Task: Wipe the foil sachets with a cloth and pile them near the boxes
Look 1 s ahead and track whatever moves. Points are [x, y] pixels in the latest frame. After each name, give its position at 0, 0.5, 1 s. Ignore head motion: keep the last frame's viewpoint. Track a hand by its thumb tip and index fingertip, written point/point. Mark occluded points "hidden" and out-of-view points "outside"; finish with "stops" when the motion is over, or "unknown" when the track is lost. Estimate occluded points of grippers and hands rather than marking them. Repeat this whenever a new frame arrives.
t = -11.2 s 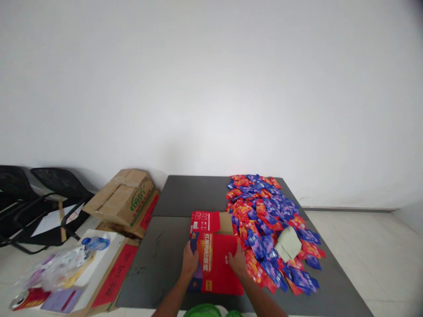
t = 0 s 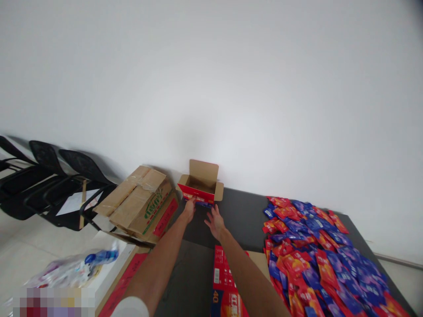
red printed cardboard box: [238, 289] [238, 289] outside
left hand: [196, 197]/[199, 195] [208, 223]/[207, 217] [227, 289]/[224, 283]
right hand: [212, 208]/[217, 203] [222, 225]/[225, 216] [253, 290]/[254, 267]

